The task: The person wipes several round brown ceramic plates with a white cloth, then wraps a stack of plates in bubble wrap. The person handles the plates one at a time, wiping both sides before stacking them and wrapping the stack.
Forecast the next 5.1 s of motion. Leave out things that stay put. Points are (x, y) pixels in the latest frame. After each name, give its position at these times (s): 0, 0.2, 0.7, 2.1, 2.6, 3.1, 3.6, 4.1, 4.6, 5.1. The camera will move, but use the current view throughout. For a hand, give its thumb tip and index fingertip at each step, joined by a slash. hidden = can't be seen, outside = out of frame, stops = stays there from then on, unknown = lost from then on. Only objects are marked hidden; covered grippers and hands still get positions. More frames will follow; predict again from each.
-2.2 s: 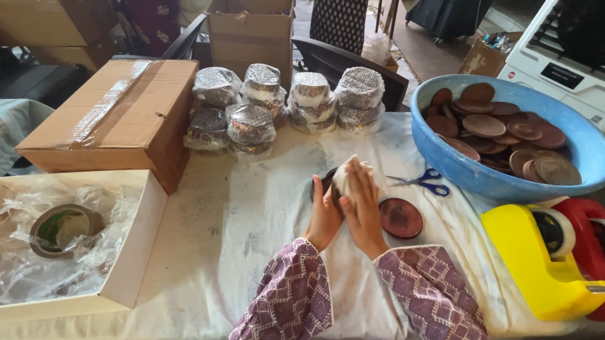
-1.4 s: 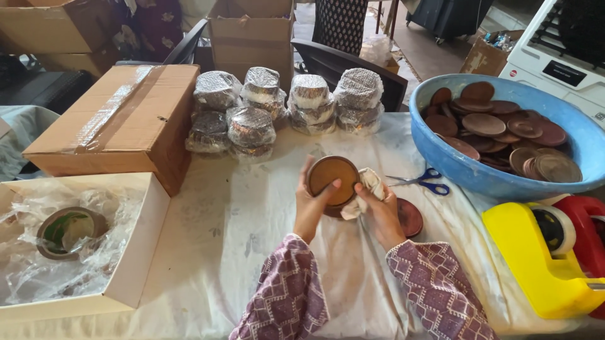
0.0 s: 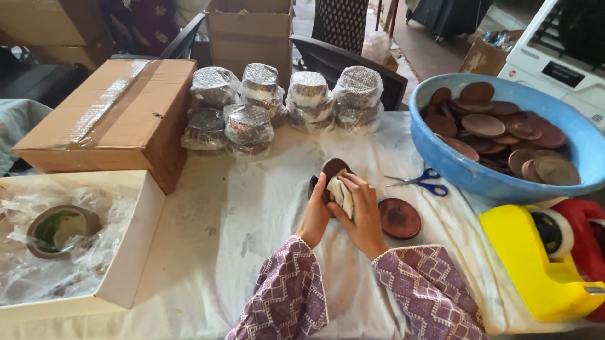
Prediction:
white cloth: (340, 195) (344, 187) (369, 178) hidden (372, 184) (324, 196) (346, 192) (367, 187) (349, 183) (376, 184)
round brown plate: (336, 176) (337, 181) (336, 189) (355, 184) (342, 179) (335, 185) (341, 177) (337, 177) (344, 187) (360, 186)
left hand: (321, 176)/(344, 174) (321, 178)/(344, 171) (327, 177)/(307, 151) (361, 210)/(360, 167) (339, 181)/(326, 152) (311, 175)/(346, 177) (332, 194)/(334, 157) (326, 177)/(332, 170) (324, 182)/(356, 175) (365, 220)/(361, 172)
right hand: (329, 204)/(342, 176) (332, 203)/(347, 170) (362, 182)/(361, 171) (371, 194)/(362, 176) (367, 181)/(364, 177) (320, 217)/(327, 178) (346, 195)/(338, 190) (364, 184)/(362, 180) (333, 201)/(349, 164) (384, 188)/(353, 177)

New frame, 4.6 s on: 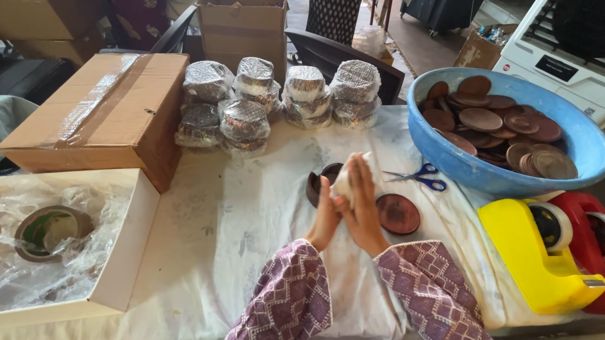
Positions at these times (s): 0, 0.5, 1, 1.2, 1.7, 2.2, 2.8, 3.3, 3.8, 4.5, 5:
white cloth: (348, 179) (375, 180) (378, 176) (378, 180) (384, 179) (388, 210) (390, 194) (325, 175) (326, 167) (343, 180) (315, 175)
round brown plate: (342, 184) (358, 183) (342, 176) (339, 183) (327, 193) (327, 193) (327, 193) hidden hidden hidden hidden
reddish-brown plate with dark patch: (398, 214) (398, 214) (398, 214) (398, 214) (398, 214) (374, 223) (365, 193) (280, 182) (292, 174) (301, 175) (308, 186)
left hand: (322, 179)/(354, 172) (365, 217)/(360, 168) (355, 202)/(348, 164) (354, 206)/(325, 157) (324, 176)/(295, 151) (307, 176)/(296, 158) (309, 175)/(305, 162) (272, 173)/(307, 160) (292, 179)/(324, 163) (323, 176)/(287, 143) (285, 167)/(321, 168)
right hand: (332, 199)/(347, 161) (384, 184)/(351, 174) (367, 179)/(365, 166) (364, 182)/(367, 171) (383, 174)/(385, 169) (381, 212)/(390, 188) (385, 229)/(391, 169) (320, 184)/(337, 171) (326, 179)/(327, 170) (343, 169)/(332, 167) (312, 198)/(328, 165)

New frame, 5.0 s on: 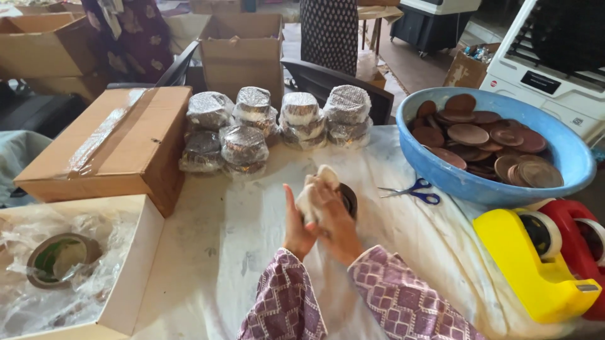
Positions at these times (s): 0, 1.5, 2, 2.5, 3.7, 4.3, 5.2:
white cloth: (315, 192) (312, 189) (351, 197) (315, 189) (336, 193) (304, 191) (360, 192)
reddish-brown plate with dark patch: (310, 203) (330, 202) (323, 197) (312, 205) (310, 198) (324, 193) (327, 207)
left hand: (285, 185)/(320, 184) (348, 228)/(341, 181) (319, 195)/(319, 173) (288, 191)/(322, 182) (299, 189)/(313, 181) (324, 215)/(324, 173) (310, 194)/(319, 188)
right hand: (313, 215)/(327, 181) (363, 190)/(337, 178) (346, 188)/(343, 180) (308, 219)/(314, 183) (328, 198)/(332, 185) (338, 199)/(330, 181) (347, 191)/(348, 180)

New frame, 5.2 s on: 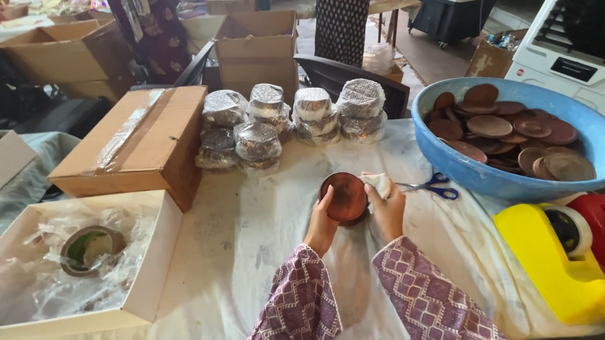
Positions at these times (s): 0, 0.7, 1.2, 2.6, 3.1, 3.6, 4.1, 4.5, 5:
white cloth: (378, 185) (343, 194) (372, 187) (367, 194) (393, 187) (392, 187) (386, 194) (377, 193) (376, 193)
reddish-brown plate with dark patch: (343, 197) (334, 189) (340, 195) (343, 189) (342, 195) (343, 200) stops
left hand: (328, 188)/(338, 182) (316, 188)/(334, 170) (332, 188)/(338, 181) (354, 211)/(332, 168) (355, 209)/(325, 174) (355, 215)/(327, 182) (316, 189)/(302, 183) (322, 198)/(310, 188) (325, 194)/(319, 184)
right hand: (365, 184)/(366, 174) (331, 201)/(345, 168) (362, 180)/(358, 178) (368, 181)/(366, 178) (404, 176)/(403, 169) (401, 175)/(400, 169) (389, 183)/(385, 180) (362, 192)/(373, 193) (363, 192)/(375, 191)

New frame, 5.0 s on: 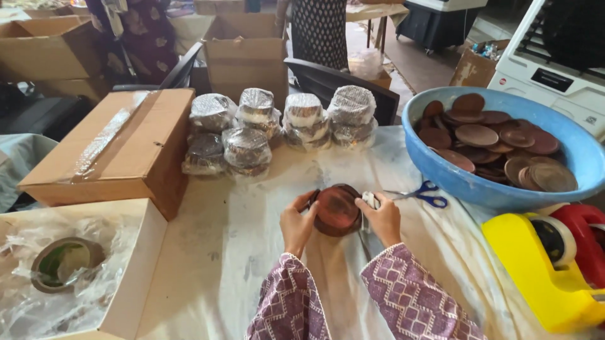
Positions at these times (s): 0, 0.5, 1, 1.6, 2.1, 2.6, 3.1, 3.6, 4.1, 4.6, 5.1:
white cloth: (369, 199) (368, 200) (371, 195) (519, 138) (539, 162) (506, 146) (473, 162) (492, 129) (481, 129) (489, 170) (490, 151)
round maroon plate: (542, 142) (542, 142) (542, 142) (542, 142) (542, 142) (542, 142) (542, 142) (483, 107) (454, 122) (488, 135) (492, 121)
left hand: (318, 202)/(312, 191) (316, 204)/(310, 194) (311, 194)/(307, 185) (315, 194)/(314, 185) (319, 203)/(319, 192) (321, 205)/(321, 192) (322, 207)/(324, 194) (322, 200)/(323, 190) (306, 194)/(307, 186) (319, 202)/(322, 192) (318, 201)/(321, 191)
right hand: (357, 199)/(368, 198) (355, 197)/(364, 197) (368, 184)/(370, 190) (510, 130)/(519, 131) (532, 157)/(529, 136) (491, 134)/(490, 126) (459, 161)/(459, 146) (501, 105)/(503, 109) (486, 105)/(487, 107) (480, 164)/(479, 152) (485, 142)/(481, 140)

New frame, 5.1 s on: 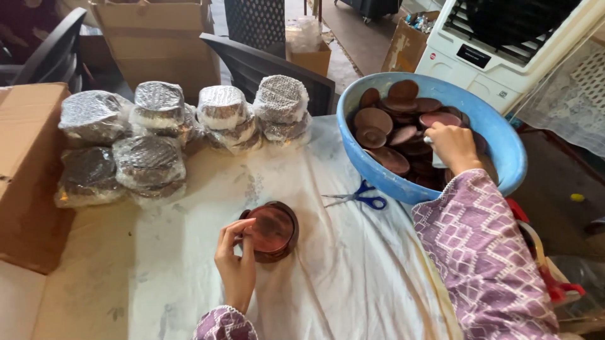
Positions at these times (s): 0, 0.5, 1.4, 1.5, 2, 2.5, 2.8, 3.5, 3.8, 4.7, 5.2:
white cloth: (436, 151) (294, 207) (235, 238) (223, 244) (255, 231) (292, 213) (280, 224) (280, 213) (292, 214) (288, 223) (301, 206)
round brown plate: hidden hidden (234, 237) (233, 232) (251, 230) (258, 237) (249, 228) (259, 222) (254, 221) (278, 230) (262, 231)
round maroon plate: (440, 121) (445, 146) stops
left hand: (249, 233)/(252, 220) (217, 224)/(235, 203) (213, 223)/(234, 193) (219, 220)/(237, 194) (234, 231)/(240, 198) (247, 232)/(229, 201) (231, 222)/(255, 210) (258, 259)/(254, 202) (250, 226)/(208, 197) (291, 271)/(270, 209) (261, 230)/(223, 198)
right hand: (431, 141)/(427, 139) (296, 210)/(294, 202) (232, 261)/(232, 219) (224, 277)/(216, 233) (256, 244)/(250, 207) (280, 223)/(275, 208) (269, 227)/(278, 206) (282, 221)/(269, 201) (283, 212)/(281, 207) (299, 211)/(274, 198) (288, 209)/(286, 201)

